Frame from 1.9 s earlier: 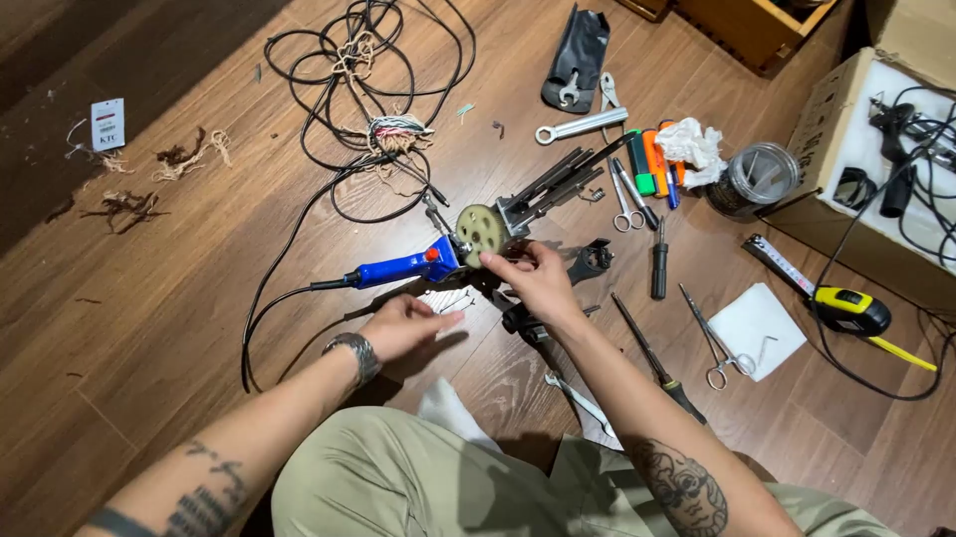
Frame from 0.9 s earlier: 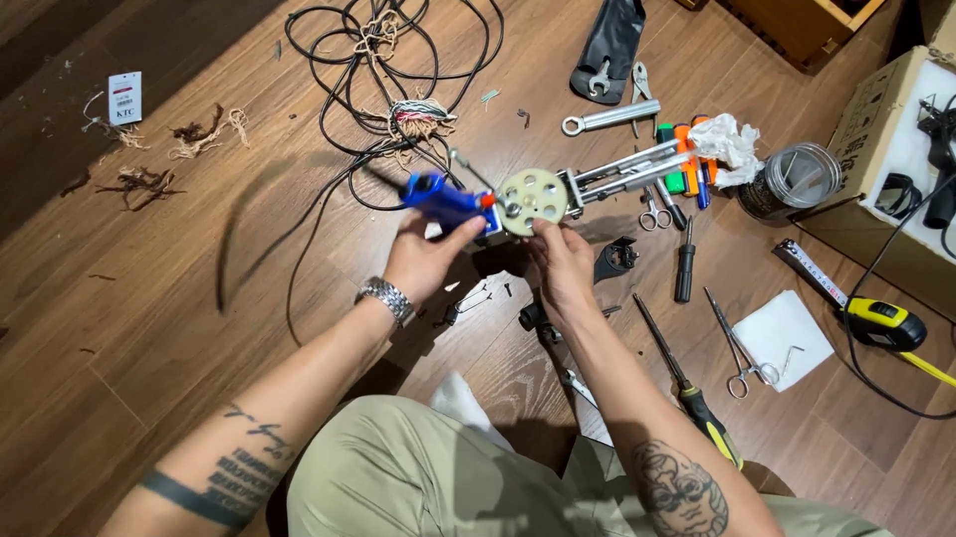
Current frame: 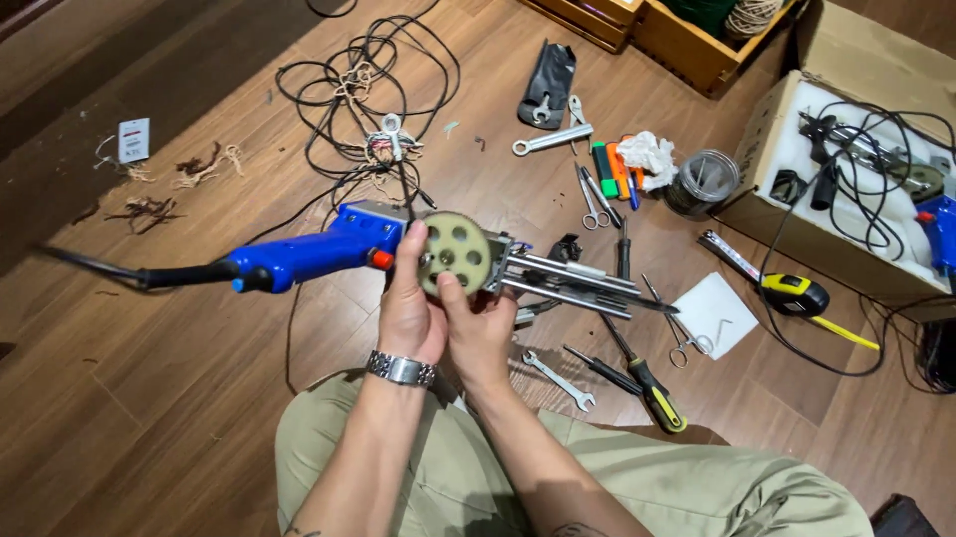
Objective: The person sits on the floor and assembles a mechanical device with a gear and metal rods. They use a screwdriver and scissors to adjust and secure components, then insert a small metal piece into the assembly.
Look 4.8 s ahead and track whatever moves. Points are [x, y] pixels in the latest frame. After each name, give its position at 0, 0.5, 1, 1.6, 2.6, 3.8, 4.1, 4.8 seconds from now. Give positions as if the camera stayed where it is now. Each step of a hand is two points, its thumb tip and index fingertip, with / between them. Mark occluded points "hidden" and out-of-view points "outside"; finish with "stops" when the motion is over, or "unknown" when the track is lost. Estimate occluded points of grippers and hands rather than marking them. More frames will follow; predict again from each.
blue tufting gun with gear and metal rods: [448, 254] [427, 261] [422, 265] [380, 251] stops
small black screwdriver: [606, 371] [606, 371] [606, 371] [606, 371] [609, 282] [624, 293] [619, 293] [661, 282]
left hand: [427, 218]/[425, 226] [402, 232]/[404, 240] [396, 230]/[400, 243] [344, 215]/[361, 226] [347, 224]/[357, 225] [350, 227]/[357, 228] [351, 228]/[358, 229] [349, 220]/[361, 231]
right hand: [435, 277]/[460, 267] [432, 331]/[453, 304] [597, 351]/[596, 336] [647, 316]/[640, 332] [614, 308]/[598, 287] [638, 326]/[627, 302] [633, 327]/[625, 305] [673, 279]/[651, 297]

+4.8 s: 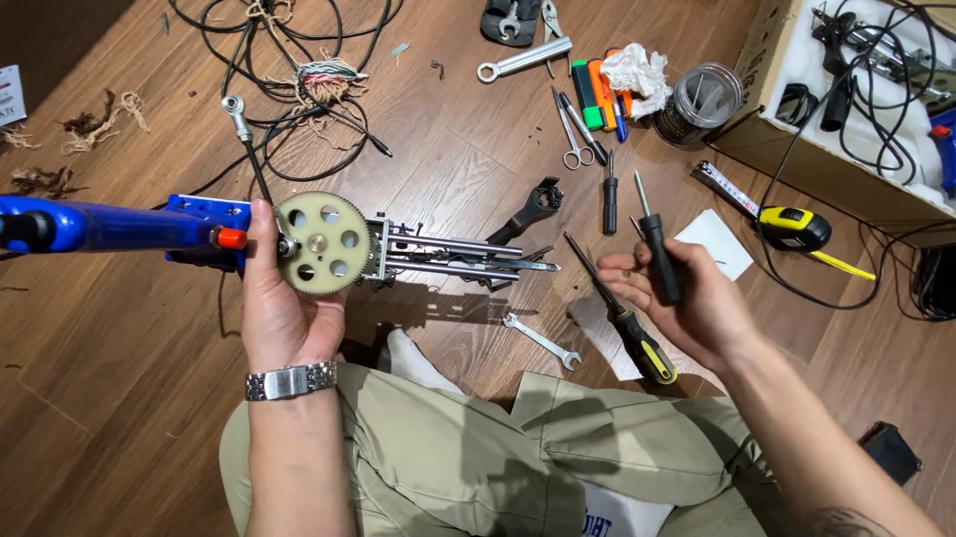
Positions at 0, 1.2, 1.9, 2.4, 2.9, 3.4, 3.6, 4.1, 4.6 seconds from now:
blue tufting gun with gear and metal rods: [317, 243] [326, 245] [331, 248] [336, 247] [341, 248] [345, 250] stops
small black screwdriver: [657, 251] [561, 335] stops
left hand: [259, 203]/[286, 210] [270, 205]/[298, 212] [279, 207]/[303, 214] [284, 208]/[307, 215] [292, 206]/[316, 214] [297, 206]/[317, 213] [299, 207]/[320, 213] [301, 205]/[327, 214] [303, 213]/[315, 208]
right hand: [668, 240]/[643, 261] [604, 302]/[588, 274] [588, 304]/[586, 278] [574, 289]/[568, 269] [551, 284]/[533, 264] [544, 293]/[535, 279] [531, 299]/[516, 288] [516, 288]/[530, 297] [573, 285]/[550, 255]

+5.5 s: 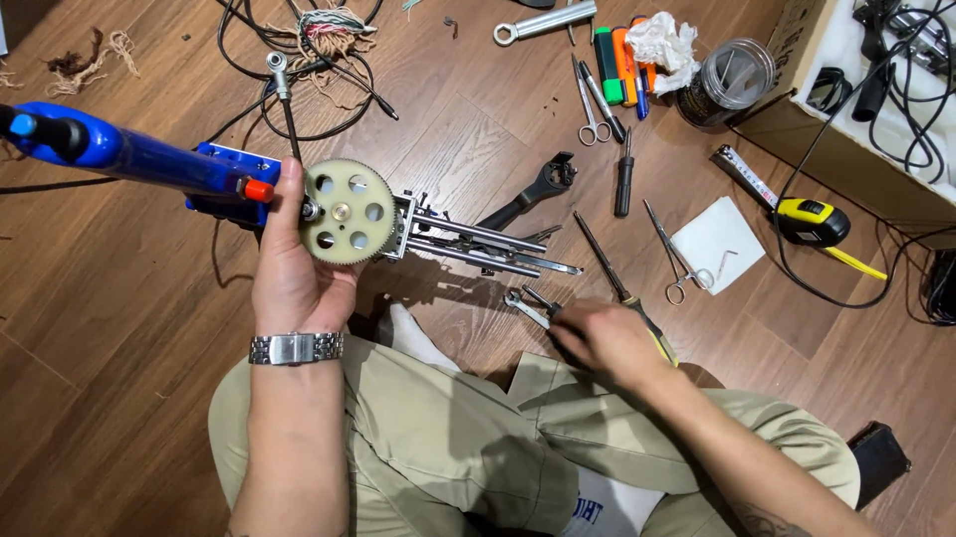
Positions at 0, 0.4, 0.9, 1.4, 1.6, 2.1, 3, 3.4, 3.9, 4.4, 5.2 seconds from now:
blue tufting gun with gear and metal rods: [341, 212] [343, 213] [344, 213] [330, 209] [316, 205] [271, 197] [297, 204] [304, 204] [311, 203] stops
small black screwdriver: [544, 301] [541, 300] [567, 317] stops
long steel scissor-like forceps: [675, 260] [675, 260] [675, 260] [675, 260] [675, 260] [675, 260] [663, 227] [664, 221] [650, 181] [556, 226] [540, 219]
left hand: [291, 162]/[316, 177] [295, 162]/[318, 179] [296, 162]/[316, 179] [279, 158]/[300, 175] [258, 158]/[286, 174] [199, 155]/[241, 170] [228, 157]/[274, 174] [241, 153]/[280, 172] [249, 159]/[284, 176] [258, 162]/[275, 163] [260, 161]/[272, 164]
right hand: [554, 331]/[557, 326] [538, 332]/[549, 335] [668, 255]/[682, 244] [585, 254]/[581, 240] [545, 257]/[534, 228] [475, 263]/[481, 247] [665, 242]/[673, 232] [659, 242]/[671, 240] [659, 207]/[654, 199] [566, 247]/[555, 229] [565, 254]/[548, 233]

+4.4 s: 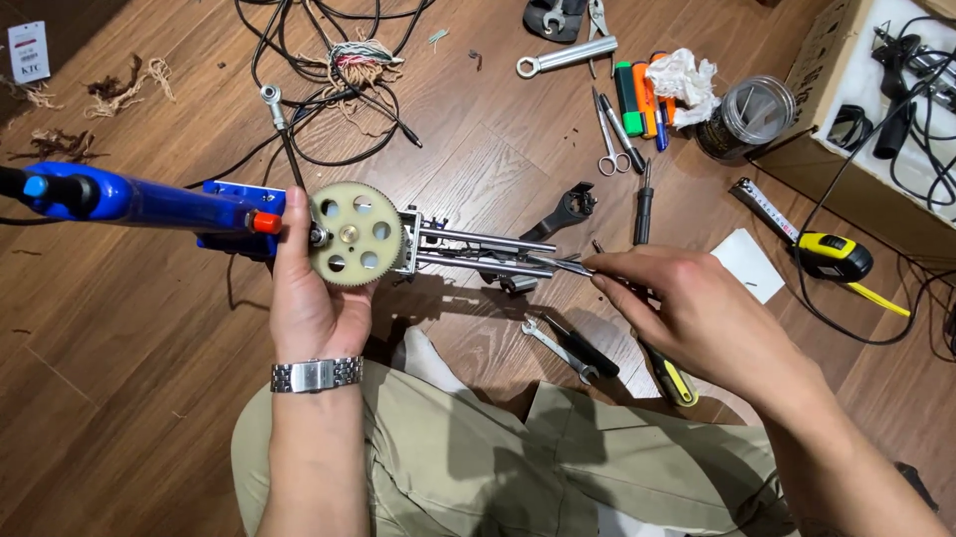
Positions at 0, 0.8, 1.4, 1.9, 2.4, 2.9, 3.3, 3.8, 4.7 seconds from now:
long steel scissor-like forceps: [597, 274] [578, 266] [577, 272] [567, 268] [578, 273] [575, 276] [571, 275] [571, 276] [593, 279]
right hand: [596, 287]/[583, 267] [595, 294]/[577, 270] [621, 303]/[589, 278] [612, 298]/[577, 272] [625, 291]/[617, 292] [627, 309]/[621, 314] [622, 301]/[605, 297] [629, 301]/[634, 320] [641, 312]/[658, 327]

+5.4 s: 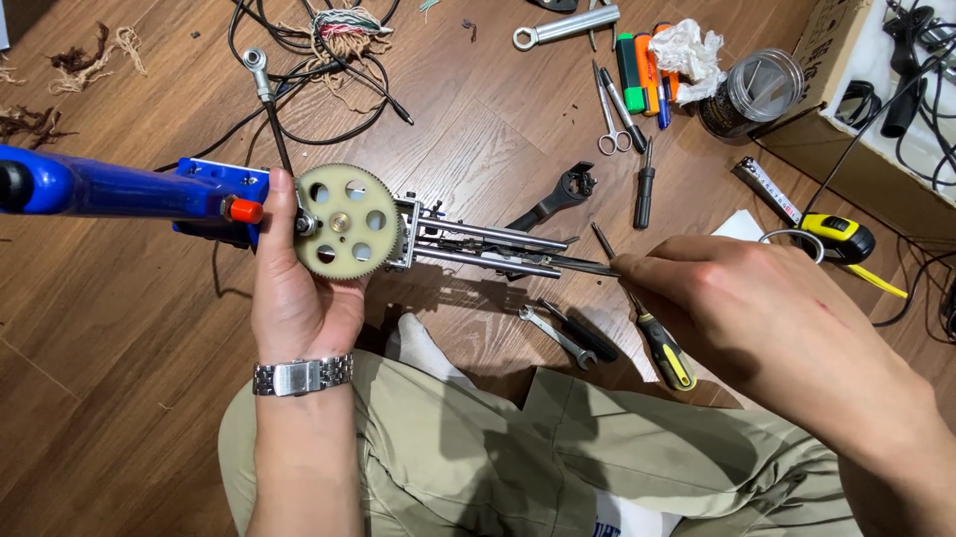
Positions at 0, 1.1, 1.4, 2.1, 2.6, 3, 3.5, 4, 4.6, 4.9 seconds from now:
long steel scissor-like forceps: [608, 270] [727, 237] [683, 281] [782, 305] [701, 301] [666, 351] [640, 344] stops
right hand: [645, 306]/[674, 318] [721, 241]/[703, 275] [677, 312]/[657, 318] [773, 382]/[699, 322] [741, 362]/[677, 328] [748, 408]/[702, 423] [693, 398]/[670, 402] [672, 406]/[674, 405] [697, 396]/[681, 402] [678, 406]/[691, 404]

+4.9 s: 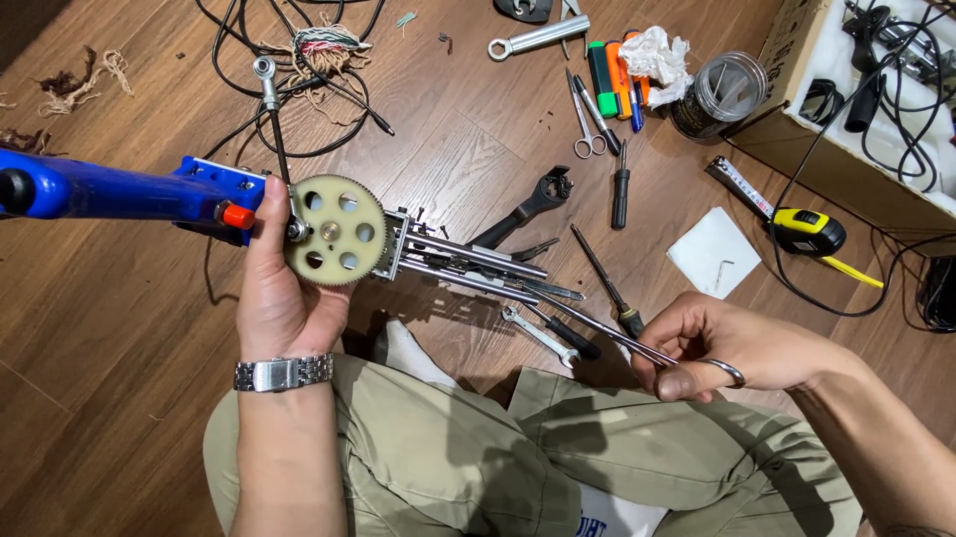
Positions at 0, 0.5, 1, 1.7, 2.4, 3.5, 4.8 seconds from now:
blue tufting gun with gear and metal rods: [330, 231] [330, 232] [332, 231] [332, 231] [334, 232] [365, 229] [371, 232]
long steel scissor-like forceps: [621, 339] [619, 336] [620, 327] [634, 323] [649, 340] [555, 277] [561, 285]
left hand: [274, 188]/[296, 182] [275, 188]/[295, 184] [276, 187]/[293, 180] [277, 185]/[292, 184] [278, 189]/[294, 186] [324, 188]/[330, 185] [331, 187]/[337, 184]
right hand: [655, 397]/[670, 396] [639, 399]/[685, 391] [642, 374]/[684, 387] [696, 309]/[676, 369] [656, 429]/[729, 382] [654, 271]/[650, 289] [643, 260]/[675, 272]

